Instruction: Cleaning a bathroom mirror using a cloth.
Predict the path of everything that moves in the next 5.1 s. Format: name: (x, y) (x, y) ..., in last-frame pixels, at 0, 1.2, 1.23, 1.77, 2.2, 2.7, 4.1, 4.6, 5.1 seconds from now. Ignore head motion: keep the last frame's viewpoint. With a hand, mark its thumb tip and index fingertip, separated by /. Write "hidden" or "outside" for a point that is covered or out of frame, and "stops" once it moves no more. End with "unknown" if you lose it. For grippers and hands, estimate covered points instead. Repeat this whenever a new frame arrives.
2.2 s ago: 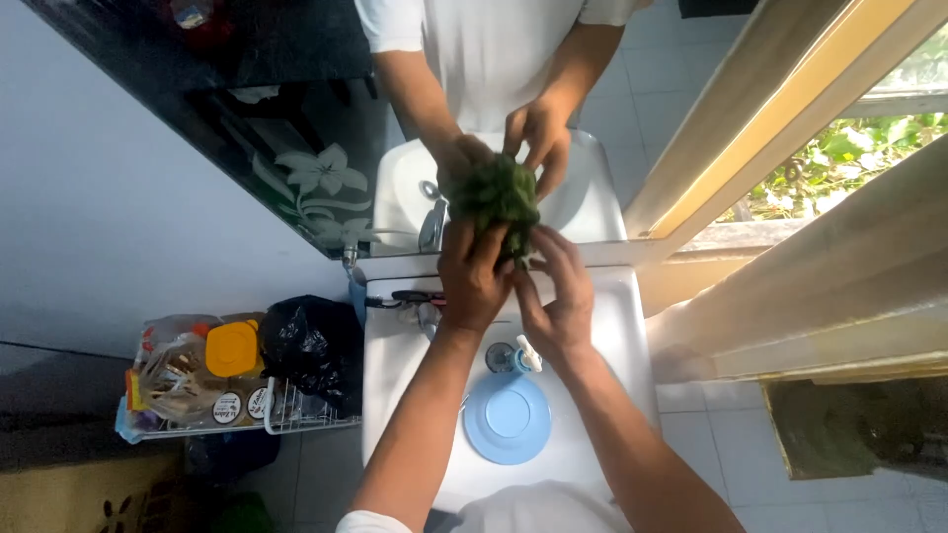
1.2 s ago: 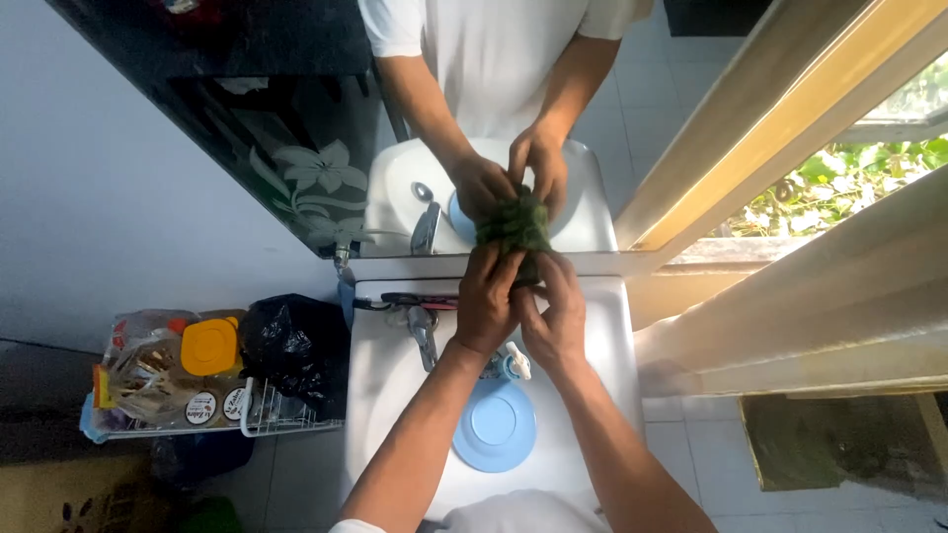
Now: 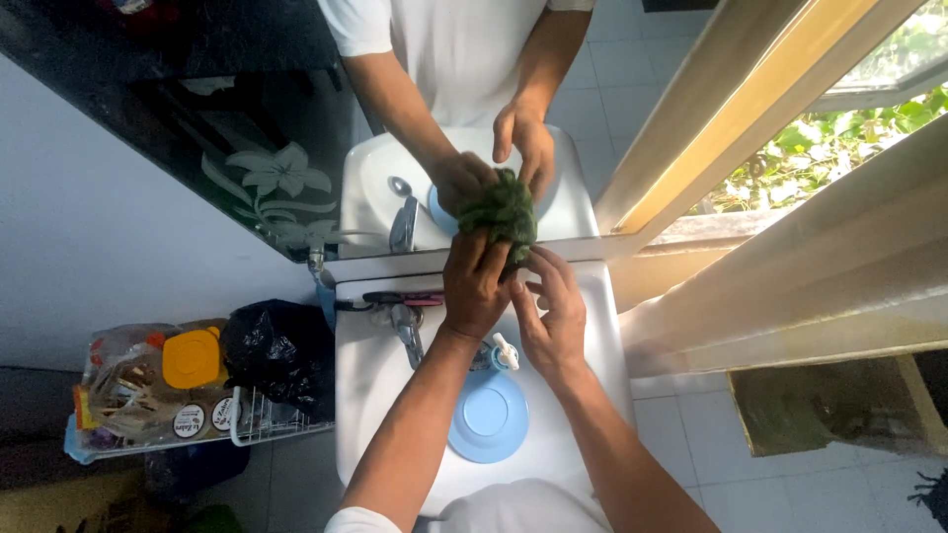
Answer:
green cloth: (501, 225) (517, 190) (516, 197) (507, 193) (485, 245) (466, 171) (456, 189) (454, 241) (471, 242)
left hand: (517, 261)/(511, 234) (523, 245)/(529, 204) (521, 252)/(527, 215) (516, 242)/(517, 213) (487, 278)/(493, 255) (475, 221)/(481, 192) (465, 235)/(464, 208) (455, 280)/(460, 250) (479, 277)/(486, 250)
right hand: (514, 281)/(524, 251) (531, 284)/(541, 255) (531, 285)/(541, 256) (528, 289)/(536, 261) (518, 294)/(522, 271) (495, 292)/(498, 269) (487, 278)/(486, 258) (486, 282)/(483, 264) (506, 272)/(499, 265)

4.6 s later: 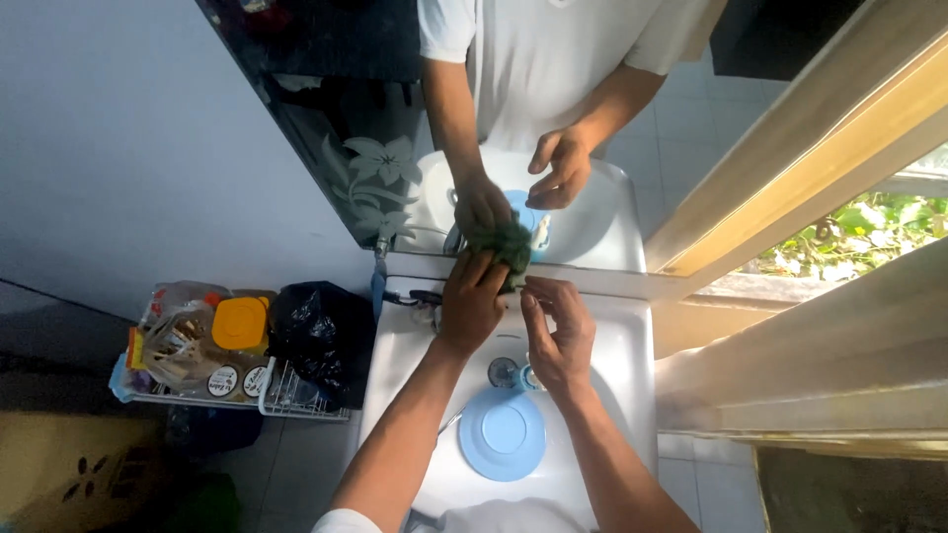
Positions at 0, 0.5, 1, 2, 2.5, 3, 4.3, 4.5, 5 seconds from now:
green cloth: (502, 252) (518, 256) (496, 192) (462, 248) (429, 185) (419, 201) (355, 203) (378, 190) (343, 192)
left hand: (496, 290)/(507, 262) (519, 291)/(531, 266) (504, 243)/(504, 211) (464, 288)/(467, 264) (440, 237)/(440, 204) (428, 247)/(426, 221) (354, 224)/(341, 203) (417, 218)/(387, 192) (359, 211)/(326, 193)
right hand: (528, 296)/(528, 279) (550, 290)/(544, 282) (511, 284)/(515, 259) (489, 300)/(492, 277) (475, 293)/(477, 272) (447, 279)/(447, 237) (428, 296)/(432, 252) (437, 300)/(442, 255) (456, 295)/(463, 257)

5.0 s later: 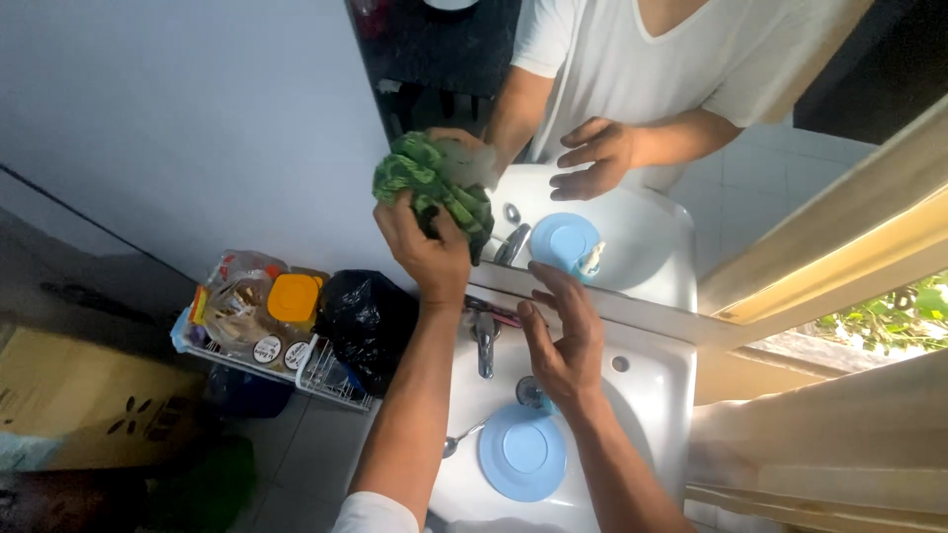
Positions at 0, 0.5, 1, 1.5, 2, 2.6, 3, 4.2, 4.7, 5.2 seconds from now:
green cloth: (430, 187) (434, 206) (442, 214) (463, 218) (541, 212) (541, 208) (507, 212) (476, 201) (480, 227) (515, 240)
left hand: (440, 207)/(414, 186) (440, 220)/(419, 203) (442, 235)/(423, 214) (475, 238)/(455, 209) (550, 259)/(546, 229) (555, 253)/(545, 219) (526, 247)/(507, 218) (487, 217)/(467, 197) (485, 248)/(471, 224) (529, 281)/(523, 251)
right hand: (522, 303)/(535, 267) (536, 302)/(545, 270) (517, 301)/(525, 268) (541, 301)/(549, 270) (562, 299)/(571, 268) (553, 299)/(572, 259) (563, 298)/(583, 260) (593, 306)/(613, 273) (580, 305)/(595, 273) (560, 302)/(570, 275)

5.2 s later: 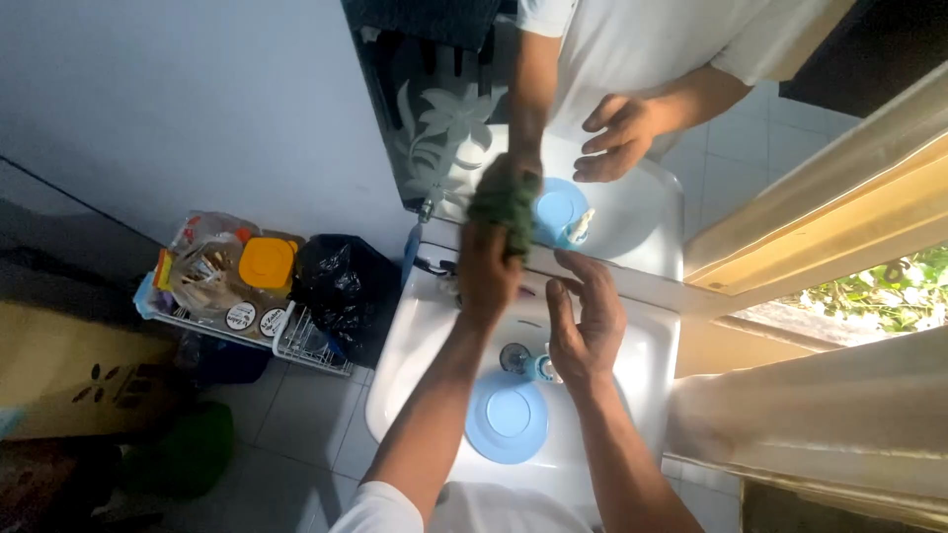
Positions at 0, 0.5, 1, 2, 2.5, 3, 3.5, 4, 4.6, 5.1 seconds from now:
green cloth: (501, 216) (543, 239) (518, 235) (442, 174) (477, 164) (571, 166) (650, 192) (620, 196) (644, 198) (608, 186)
left hand: (516, 259)/(510, 228) (551, 273)/(544, 246) (523, 257)/(509, 226) (446, 188)/(421, 172) (519, 192)/(489, 155) (580, 225)/(583, 190) (624, 260)/(664, 217) (612, 251)/(623, 215) (634, 266)/(661, 220) (618, 254)/(631, 214)
right hand: (552, 283)/(561, 254) (559, 287)/(563, 266) (569, 295)/(574, 270) (597, 294)/(602, 268) (603, 295)/(607, 273) (625, 294)/(627, 279) (649, 300)/(656, 283) (647, 298)/(655, 284) (664, 302)/(670, 286) (645, 301)/(653, 283)

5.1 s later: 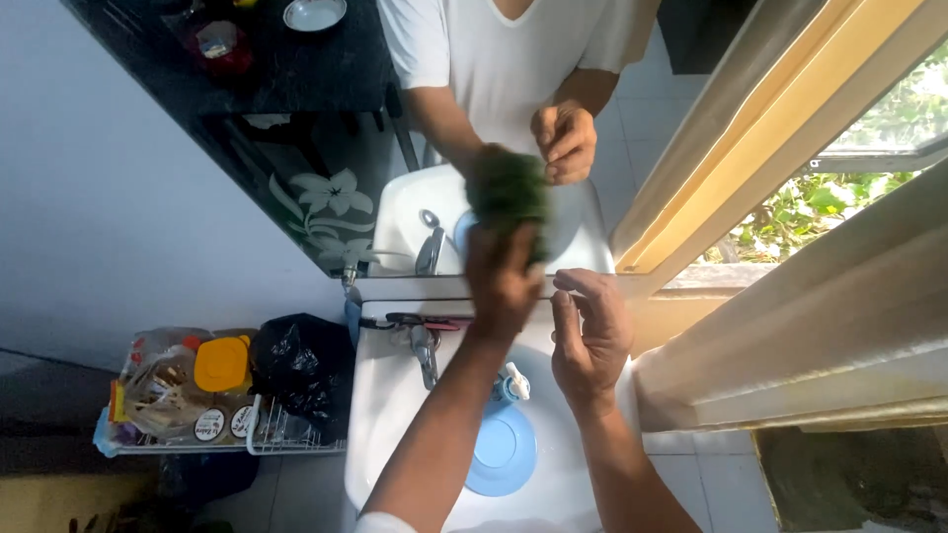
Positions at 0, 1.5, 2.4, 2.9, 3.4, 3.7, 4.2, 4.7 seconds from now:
green cloth: (508, 200) (524, 264) (508, 200) (500, 219) (491, 243) (479, 227) (453, 195) (466, 232)
left hand: (534, 258)/(532, 220) (522, 298)/(543, 275) (517, 246)/(520, 216) (516, 262)/(512, 233) (503, 277)/(498, 250) (496, 260)/(490, 236) (471, 239)/(464, 211) (482, 271)/(476, 239)
right hand: (560, 295)/(561, 277) (571, 301)/(569, 290) (535, 293)/(545, 260) (528, 291)/(529, 261) (524, 292)/(527, 262) (526, 289)/(529, 259) (517, 289)/(523, 258) (514, 294)/(519, 262)

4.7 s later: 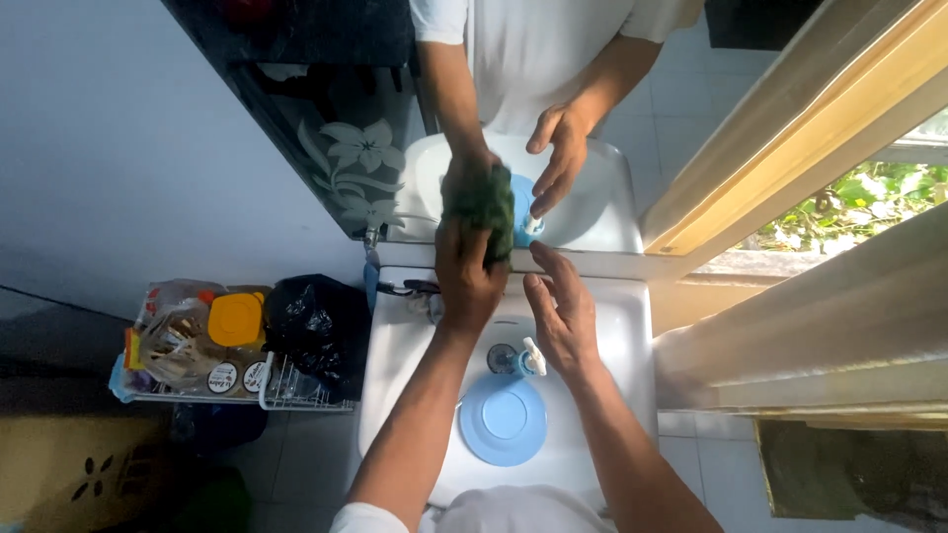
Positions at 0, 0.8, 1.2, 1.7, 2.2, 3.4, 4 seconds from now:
green cloth: (480, 210) (470, 185) (473, 230) (465, 228) (497, 161) (544, 183) (522, 237)
left hand: (495, 252)/(491, 218) (487, 233)/(481, 200) (483, 265)/(480, 240) (478, 263)/(472, 240) (514, 219)/(510, 185) (544, 244)/(557, 209) (530, 274)/(548, 255)
right hand: (530, 277)/(535, 244) (528, 278)/(533, 242) (528, 281)/(535, 247) (529, 277)/(536, 244) (535, 276)/(541, 241) (568, 279)/(567, 247) (566, 284)/(563, 261)

